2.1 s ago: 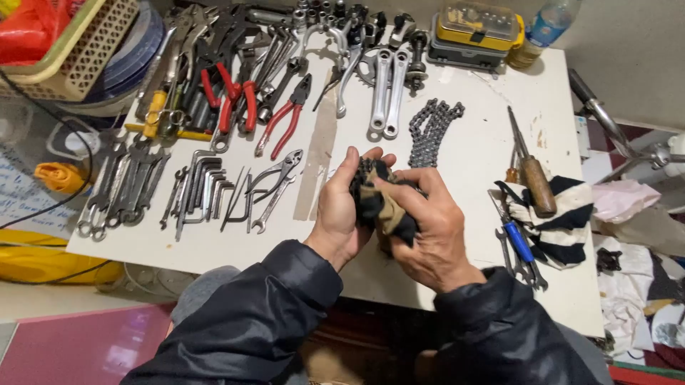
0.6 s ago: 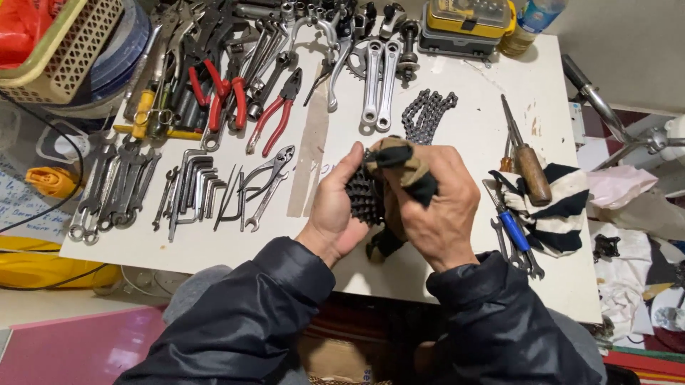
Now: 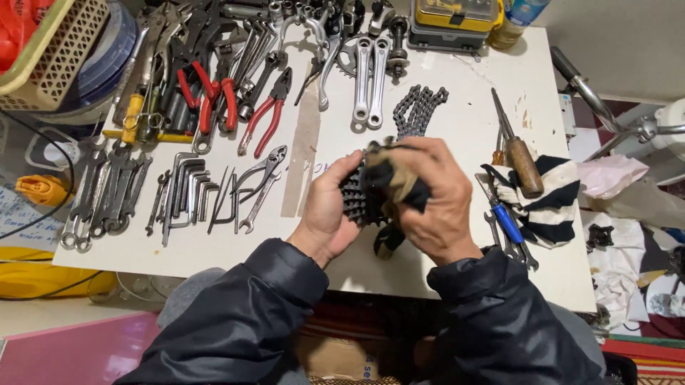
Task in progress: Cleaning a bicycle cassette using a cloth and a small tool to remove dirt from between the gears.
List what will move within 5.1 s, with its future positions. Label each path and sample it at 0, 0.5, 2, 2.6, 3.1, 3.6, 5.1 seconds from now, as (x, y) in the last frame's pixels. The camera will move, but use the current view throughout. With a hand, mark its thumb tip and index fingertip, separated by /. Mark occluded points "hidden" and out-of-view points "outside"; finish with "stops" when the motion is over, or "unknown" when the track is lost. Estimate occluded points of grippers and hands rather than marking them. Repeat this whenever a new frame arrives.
dark metal bicycle cassette: (361, 195) (344, 183) (356, 189) (352, 185) (362, 183) (365, 182) (366, 192)
black and tan cloth: (395, 186) (378, 186) (393, 177) (373, 185) (404, 200) (413, 175) (407, 211)
left hand: (355, 155)/(377, 156) (341, 145)/(366, 140) (347, 146)/(380, 155) (347, 144)/(372, 142) (343, 144)/(371, 145) (348, 144)/(377, 141) (358, 151)/(383, 157)
right hand: (382, 181)/(382, 158) (374, 197)/(368, 164) (382, 160)/(394, 149) (353, 169)/(361, 157) (396, 197)/(392, 175) (405, 171)/(425, 150) (406, 211)/(395, 192)

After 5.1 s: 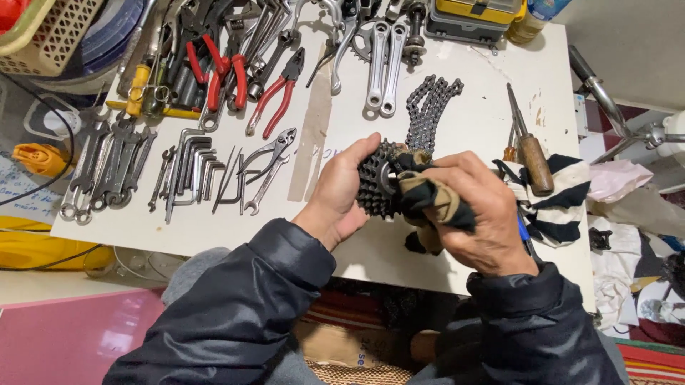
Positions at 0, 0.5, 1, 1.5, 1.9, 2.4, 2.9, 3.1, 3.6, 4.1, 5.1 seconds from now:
dark metal bicycle cassette: (380, 180) (373, 178) (387, 175) (386, 183) (374, 168) (376, 170) (382, 169) (379, 164) (382, 180) (381, 184) (377, 182)
black and tan cloth: (426, 201) (398, 184) (452, 182) (435, 179) (445, 173) (413, 197) (408, 210) (414, 201) (410, 186) (399, 200) (403, 187)
left hand: (376, 137)/(400, 145) (371, 136)/(395, 146) (378, 131)/(409, 142) (389, 138)/(416, 148) (361, 127)/(388, 131) (369, 133)/(390, 130) (371, 135)/(386, 126) (366, 131)/(384, 121) (372, 138)/(399, 145) (376, 143)/(395, 152) (379, 133)/(398, 146)
right hand: (424, 201)/(416, 181) (397, 184)/(392, 168) (438, 170)/(445, 159) (411, 171)/(417, 157) (426, 157)/(448, 131) (405, 184)/(409, 174) (402, 190)/(406, 182) (403, 181)/(412, 171) (405, 176)/(403, 170) (400, 193)/(392, 184) (409, 193)/(402, 163)

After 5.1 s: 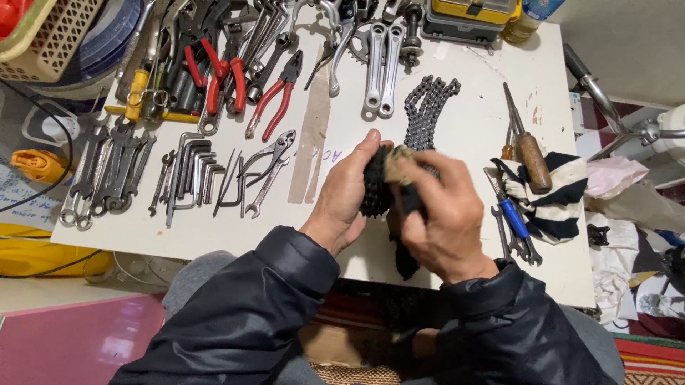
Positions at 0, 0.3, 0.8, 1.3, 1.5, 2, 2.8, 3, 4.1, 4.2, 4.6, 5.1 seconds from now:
dark metal bicycle cassette: (376, 183) (377, 173) (372, 161) (371, 162) (377, 162) (383, 183) (384, 190) (393, 188) (391, 190) (392, 185) (384, 189) (381, 171)
black and tan cloth: (402, 187) (436, 175) (432, 173) (417, 161) (440, 154) (414, 171) (414, 166) (431, 163) (420, 162) (426, 166) (416, 174) (420, 180)
left hand: (378, 134)/(396, 147) (384, 149)/(382, 142) (374, 136)/(378, 132) (364, 127)/(357, 140) (374, 127)/(366, 140) (390, 129)/(383, 151) (378, 137)/(379, 157) (376, 141)/(376, 162) (387, 142)/(384, 170) (384, 139)/(381, 165) (383, 139)/(378, 159) (382, 134)/(373, 150)
right hand: (408, 193)/(400, 163) (442, 167)/(466, 135) (450, 157)/(451, 148) (445, 153)/(438, 142) (472, 132)/(465, 131) (405, 168)/(407, 147) (408, 160)/(409, 142) (423, 142)/(427, 125) (402, 150)/(409, 137) (411, 141)/(419, 129) (398, 164)/(409, 152) (390, 176)/(410, 166)

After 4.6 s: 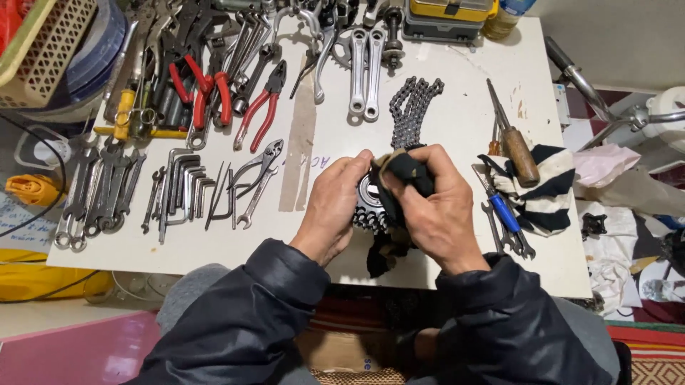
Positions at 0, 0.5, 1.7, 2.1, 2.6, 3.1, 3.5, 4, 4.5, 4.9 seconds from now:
dark metal bicycle cassette: (369, 200) (366, 182) (371, 177) (384, 184) (394, 189) (381, 184) (382, 181) (381, 177) stops
black and tan cloth: (399, 184) (403, 190) (405, 188) (423, 186) (431, 179) (418, 183) (422, 182) (431, 181) (434, 184) (438, 204)
left hand: (365, 151)/(361, 170) (364, 146)/(358, 161) (378, 155)/(368, 163) (384, 165)/(370, 174) (398, 182)/(381, 186) (394, 179)/(382, 179) (388, 179)/(382, 171) (394, 177)/(383, 169) (398, 179)/(386, 166) (399, 194)/(378, 178)
right hand: (380, 175)/(390, 162) (373, 187)/(392, 177) (396, 169)/(414, 165) (439, 157)/(447, 162) (419, 155)/(438, 155) (404, 171)/(425, 165) (403, 172)/(427, 166) (416, 169)/(440, 162) (416, 173)/(443, 163) (448, 186)/(451, 155)

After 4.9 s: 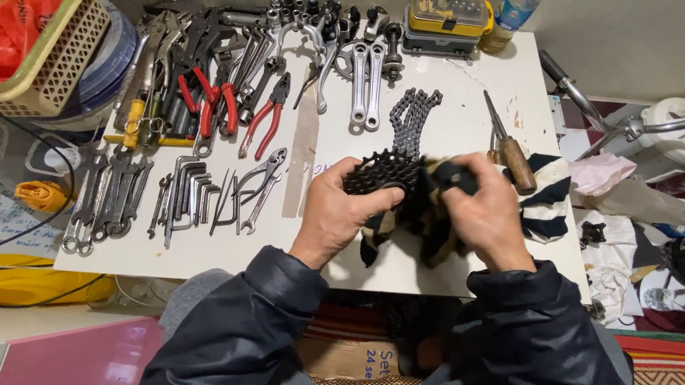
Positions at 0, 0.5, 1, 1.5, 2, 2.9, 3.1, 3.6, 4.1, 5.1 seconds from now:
dark metal bicycle cassette: (381, 176) (380, 182) (379, 180) (377, 180) (369, 187) (382, 176) (379, 176) (382, 175) (382, 179) (389, 192)
black and tan cloth: (437, 206) (405, 233) stops
left hand: (398, 197)/(379, 182) (394, 198)/(376, 178) (392, 195)/(374, 174) (391, 191)/(379, 176) (388, 198)/(375, 178) (392, 182)/(379, 170) (388, 183)/(376, 161) (387, 176)/(361, 149) (392, 182)/(368, 153) (390, 184)/(386, 163)
right hand: (446, 190)/(449, 161) (415, 187)/(403, 175) (411, 182)/(411, 158) (380, 213)/(402, 155) (363, 235)/(384, 164) (393, 192)/(396, 167) (398, 194)/(403, 170) (404, 184)/(419, 147) (409, 179)/(416, 166) (400, 227)/(413, 144)

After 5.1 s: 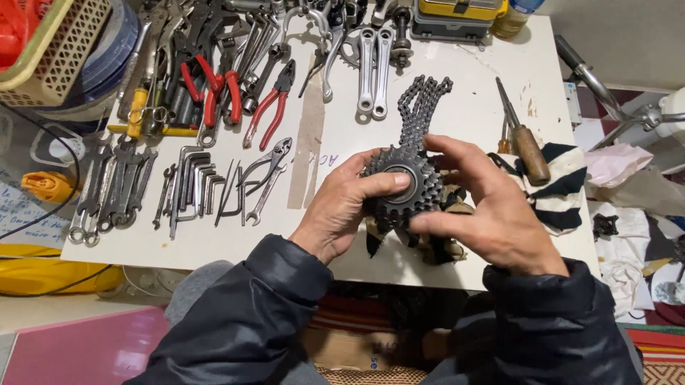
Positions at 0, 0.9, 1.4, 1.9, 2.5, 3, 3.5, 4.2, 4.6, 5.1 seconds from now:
dark metal bicycle cassette: (400, 186) (401, 183) (399, 180) (403, 184) (400, 183) (393, 174) (388, 168) (380, 172) (367, 154) (412, 182)
black and tan cloth: (430, 235) (430, 235) (430, 235) (430, 235) (430, 235) (430, 235) (427, 199) (419, 189) (423, 193) (432, 187)
left hand: (402, 177)/(397, 155) (401, 174)/(398, 154) (399, 173)/(394, 149) (406, 178)/(402, 154) (402, 178)/(399, 153) (393, 167)/(380, 152) (377, 151)/(374, 151) (388, 165)/(377, 151) (354, 137)/(350, 141) (404, 180)/(390, 169)
right hand: (412, 223)/(425, 135) (468, 149)/(495, 110) (461, 168)/(485, 105) (406, 212)/(436, 123) (458, 162)/(489, 103) (423, 189)/(440, 161) (414, 216)/(413, 215) (411, 172)/(414, 146) (440, 180)/(439, 158) (448, 158)/(455, 142)

